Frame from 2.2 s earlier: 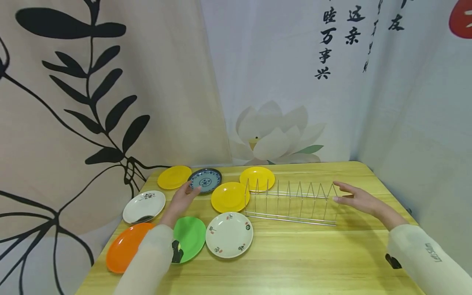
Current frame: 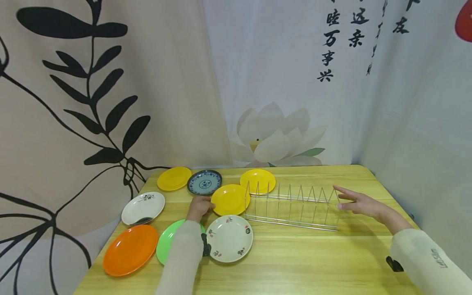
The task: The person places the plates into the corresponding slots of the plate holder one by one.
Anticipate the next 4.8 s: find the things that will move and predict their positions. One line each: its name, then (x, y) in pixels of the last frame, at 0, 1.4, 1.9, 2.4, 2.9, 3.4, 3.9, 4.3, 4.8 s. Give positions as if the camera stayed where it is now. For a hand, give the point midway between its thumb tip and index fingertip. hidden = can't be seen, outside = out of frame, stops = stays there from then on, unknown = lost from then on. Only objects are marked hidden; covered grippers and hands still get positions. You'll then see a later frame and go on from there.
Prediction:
yellow plate: (230, 200) (228, 199) (228, 199) (227, 197) (224, 196) (219, 192) (218, 180) (227, 169) (257, 165)
left hand: (207, 202) (207, 196) (207, 196) (206, 194) (204, 192) (199, 189) (198, 178) (206, 167) (235, 161)

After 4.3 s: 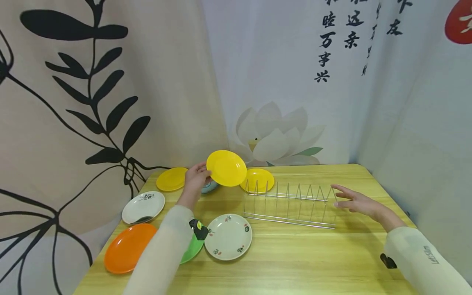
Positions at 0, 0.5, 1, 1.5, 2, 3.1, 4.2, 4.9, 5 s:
yellow plate: (226, 168) (256, 164) (290, 169) (310, 179) (319, 187) (326, 200) stops
left hand: (206, 167) (234, 160) (269, 163) (291, 168) (303, 173) (284, 174) (223, 187) (197, 199) (192, 201)

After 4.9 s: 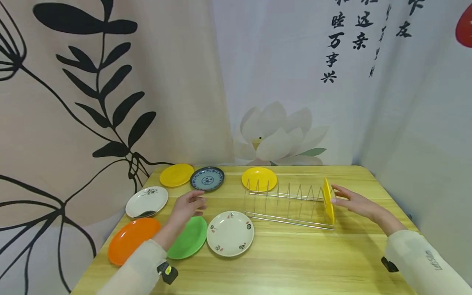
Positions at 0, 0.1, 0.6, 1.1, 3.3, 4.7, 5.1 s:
orange plate: (133, 240) (133, 240) (133, 240) (133, 240) (135, 225) (228, 173) (255, 170)
left hand: (200, 196) (196, 198) (163, 202) (123, 212) (108, 221) (205, 163) (234, 158)

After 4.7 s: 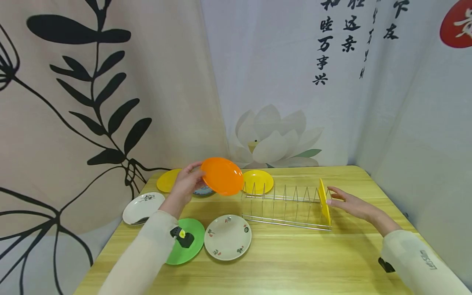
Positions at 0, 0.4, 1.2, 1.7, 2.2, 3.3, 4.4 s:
orange plate: (222, 176) (249, 172) (298, 178) (308, 186) (312, 192) (314, 201) (314, 201)
left hand: (201, 167) (229, 161) (282, 164) (295, 170) (303, 174) (245, 162) (227, 182)

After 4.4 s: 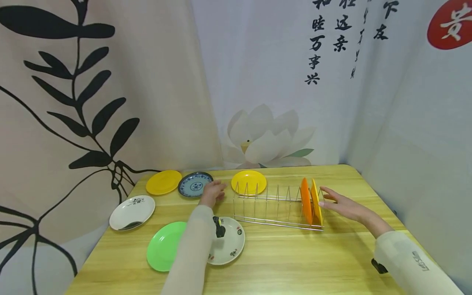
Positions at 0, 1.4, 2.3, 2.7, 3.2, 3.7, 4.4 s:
yellow plate: (249, 183) (249, 183) (246, 177) (240, 177) (231, 170) (230, 163) (259, 167)
left hand: (219, 183) (227, 183) (228, 181) (223, 180) (212, 171) (212, 159) (242, 158)

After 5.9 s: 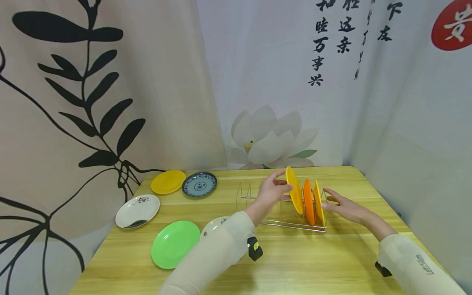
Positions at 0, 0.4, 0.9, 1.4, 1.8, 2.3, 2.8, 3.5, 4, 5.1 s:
yellow plate: (294, 190) (296, 201) stops
green plate: (175, 244) (175, 244) (175, 244) (175, 244) (175, 244) (175, 244) (175, 244) (175, 244) (173, 241) (173, 212)
left hand: (285, 178) (285, 184) (274, 182) (241, 183) (201, 191) (157, 213) (148, 229) (154, 233) (154, 235) (153, 206)

